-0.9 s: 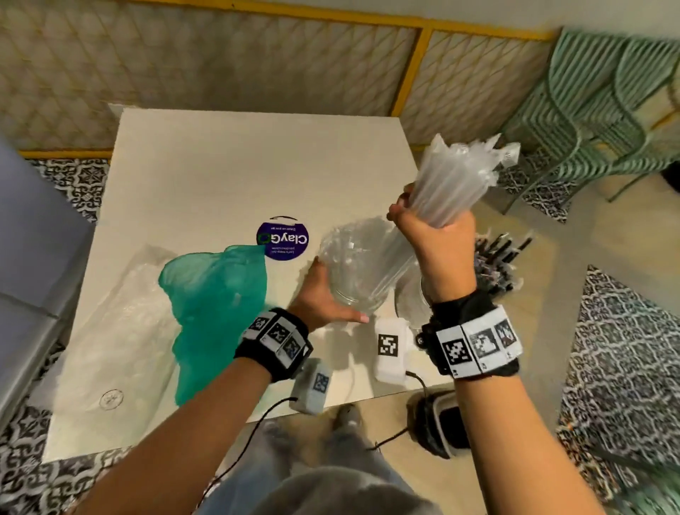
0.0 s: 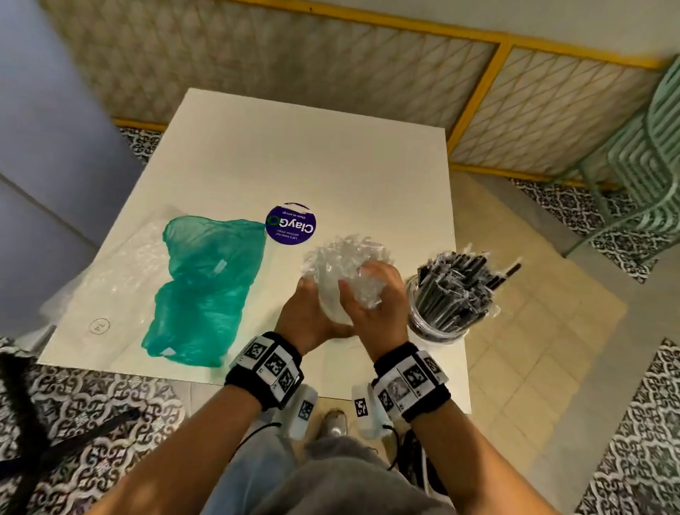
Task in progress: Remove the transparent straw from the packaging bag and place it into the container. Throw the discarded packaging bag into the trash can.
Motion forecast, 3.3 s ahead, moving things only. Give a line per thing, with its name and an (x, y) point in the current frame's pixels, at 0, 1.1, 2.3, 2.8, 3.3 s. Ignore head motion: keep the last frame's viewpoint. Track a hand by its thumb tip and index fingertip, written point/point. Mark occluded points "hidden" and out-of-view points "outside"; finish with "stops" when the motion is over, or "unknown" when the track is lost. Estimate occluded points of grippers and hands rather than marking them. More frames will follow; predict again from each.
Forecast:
bundle of transparent straws: (346, 268) (355, 279) stops
green plastic bag: (205, 289) (226, 269) (142, 296) (145, 301) hidden
left hand: (358, 330)/(332, 277) (61, 342)/(111, 308) (150, 302)/(154, 308) (32, 343)/(40, 339) unknown
right hand: (341, 278)/(356, 266) (218, 322)/(228, 297) (162, 337)/(144, 306) (172, 306)/(182, 281) unknown

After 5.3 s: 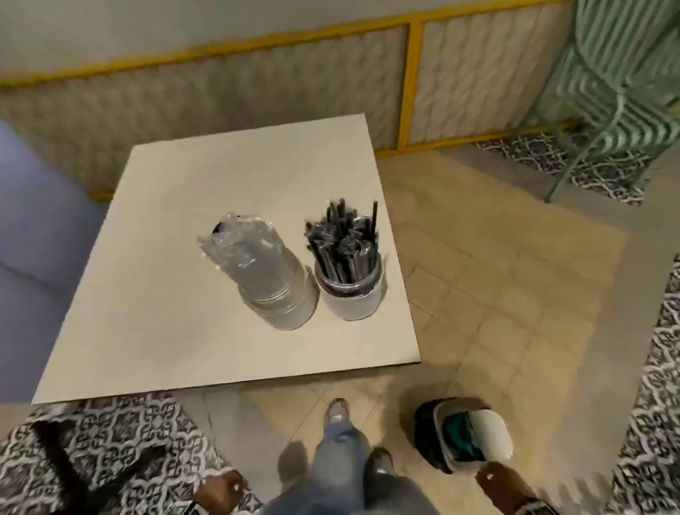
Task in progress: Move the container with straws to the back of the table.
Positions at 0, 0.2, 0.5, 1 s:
bundle of transparent straws: (251, 255) (251, 255) (251, 255) (261, 235)
clear plastic jar: (282, 295) (282, 295) (282, 295) (290, 279)
jar of black straws: (348, 271) (348, 271) (348, 271) (344, 249)

